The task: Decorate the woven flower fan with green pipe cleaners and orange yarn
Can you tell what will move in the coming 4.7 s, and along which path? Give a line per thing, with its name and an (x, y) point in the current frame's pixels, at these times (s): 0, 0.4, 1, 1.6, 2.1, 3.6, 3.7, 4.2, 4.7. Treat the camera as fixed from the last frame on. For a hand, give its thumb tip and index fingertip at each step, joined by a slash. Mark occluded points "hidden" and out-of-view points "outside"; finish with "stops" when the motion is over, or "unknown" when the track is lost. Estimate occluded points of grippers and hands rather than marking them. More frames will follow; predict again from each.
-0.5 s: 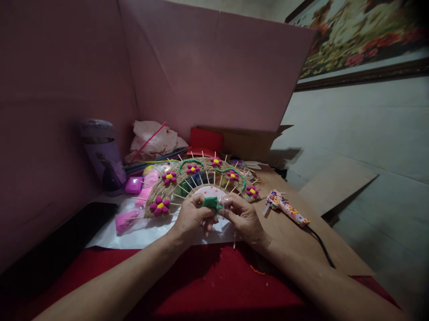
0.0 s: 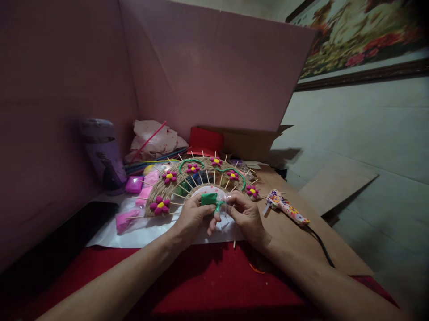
green clay in clear plastic bag: (211, 201) (211, 202) (210, 203) (212, 204) (209, 201) (209, 211) stops
left hand: (220, 205)/(218, 200) (217, 198)/(215, 199) (221, 203)/(216, 198) (222, 202)/(218, 204) (216, 197)/(215, 201) (216, 198)/(209, 207) (215, 196)/(208, 206) (214, 197)/(207, 207) (211, 193)/(206, 204)
right hand: (222, 205)/(224, 208) (221, 207)/(221, 208) (218, 210)/(219, 207) (221, 208)/(222, 210) (221, 208)/(217, 207) (217, 218)/(217, 222) (215, 218)/(214, 220) (212, 222)/(208, 223) (212, 223)/(204, 218)

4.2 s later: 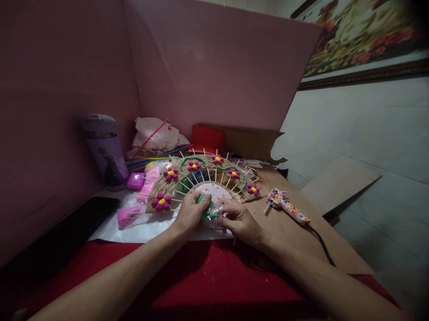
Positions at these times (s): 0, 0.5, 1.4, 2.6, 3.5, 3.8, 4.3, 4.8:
green clay in clear plastic bag: (210, 209) (210, 208) (210, 209) (209, 210) (209, 212) (211, 211) (214, 197) (216, 191)
left hand: (215, 194)/(208, 204) (212, 190)/(207, 201) (212, 190)/(206, 203) (212, 190)/(208, 199) (212, 189)/(208, 199) (215, 191)/(211, 202) (212, 194)/(210, 189) (226, 205)/(226, 217)
right hand: (213, 218)/(209, 220) (213, 220)/(205, 214) (214, 220)/(206, 212) (216, 221)/(214, 224) (215, 222)/(208, 222) (215, 219)/(210, 219) (223, 205)/(222, 210) (225, 204)/(223, 205)

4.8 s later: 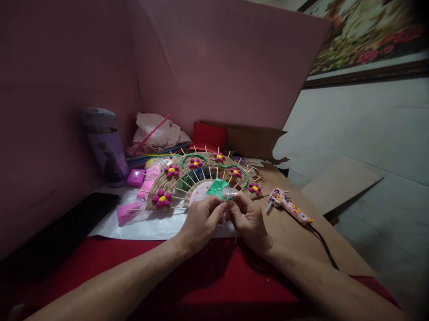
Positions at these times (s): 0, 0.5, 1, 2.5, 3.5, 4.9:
green clay in clear plastic bag: (218, 189) (215, 190) (214, 191) (211, 195) stops
left hand: (228, 203)/(227, 216) (222, 207)/(221, 217) (221, 208)/(219, 213) (220, 204)/(215, 217) (215, 206)/(213, 214) (218, 208)/(215, 210)
right hand: (227, 202)/(225, 203) (223, 204)/(221, 203) (223, 205)/(220, 202) (222, 212)/(214, 212) (221, 209)/(214, 205) (223, 206)/(219, 210)

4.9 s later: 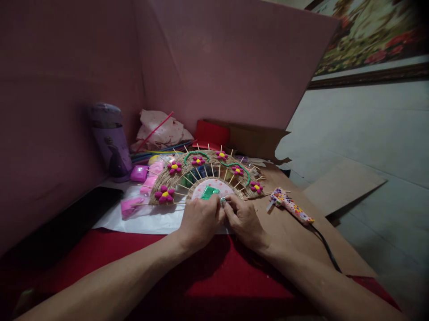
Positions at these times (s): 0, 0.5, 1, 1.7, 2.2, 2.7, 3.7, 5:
green clay in clear plastic bag: (212, 193) (215, 195) (215, 196) (215, 204) (213, 200) (211, 200) (222, 210) (213, 199)
left hand: (220, 204)/(216, 207) (205, 202)/(218, 190) (211, 193)/(215, 192) (216, 193)/(218, 193) (217, 188)/(214, 187) (215, 193)/(210, 187) (227, 194)/(224, 204) (216, 183)/(219, 184)
right hand: (225, 203)/(220, 207) (225, 197)/(222, 200) (221, 203)/(216, 200) (224, 202)/(221, 194) (224, 199)/(224, 200) (219, 205)/(217, 204) (227, 199)/(228, 186) (231, 195)/(228, 190)

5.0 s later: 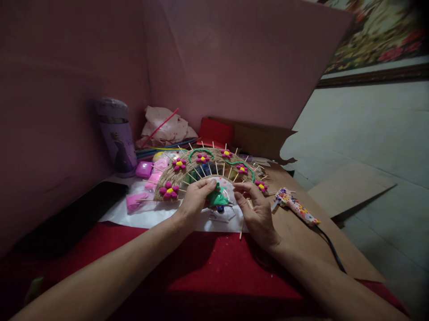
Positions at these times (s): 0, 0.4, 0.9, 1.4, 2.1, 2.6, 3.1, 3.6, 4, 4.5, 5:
green clay in clear plastic bag: (217, 196) (217, 199) (218, 199) (218, 203) (218, 203) (217, 203) (217, 204) (218, 203) (218, 204) (223, 207) (224, 210)
left hand: (221, 180)/(224, 182) (224, 185)/(224, 188) (223, 185)/(223, 188) (224, 187)/(220, 197) (224, 188)/(220, 196) (224, 188)/(218, 197) (225, 188)/(219, 197) (225, 187)/(219, 197) (227, 186)/(221, 197) (231, 189)/(226, 205) (232, 194)/(226, 204)
right hand: (236, 193)/(233, 188) (229, 201)/(224, 199) (228, 201)/(222, 198) (226, 202)/(220, 200) (225, 204)/(220, 199) (224, 205)/(220, 201) (225, 206)/(220, 201) (225, 203)/(221, 201) (228, 201)/(226, 196) (230, 199)/(228, 198) (230, 200)/(227, 200)

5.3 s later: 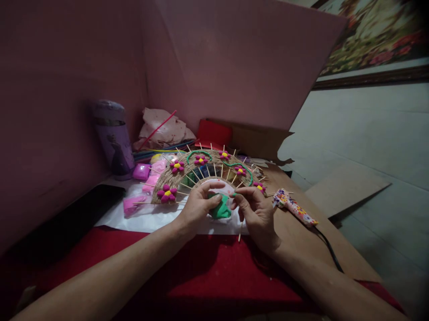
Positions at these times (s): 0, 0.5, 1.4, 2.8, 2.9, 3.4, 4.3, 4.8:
green clay in clear plastic bag: (221, 206) (218, 201) (216, 198) (213, 202) stops
left hand: (229, 198)/(225, 187) (224, 193)/(218, 190) (218, 190)/(213, 187) (217, 193)/(213, 189) (217, 192)/(214, 189) (219, 189)/(217, 191) (218, 185)/(215, 191) (216, 185)/(215, 191)
right hand: (236, 196)/(235, 194) (241, 194)/(240, 192) (237, 193)/(228, 195) (231, 205)/(220, 196) (231, 205)/(220, 200) (232, 212)/(215, 202) (233, 211)/(217, 198) (234, 214)/(215, 201)

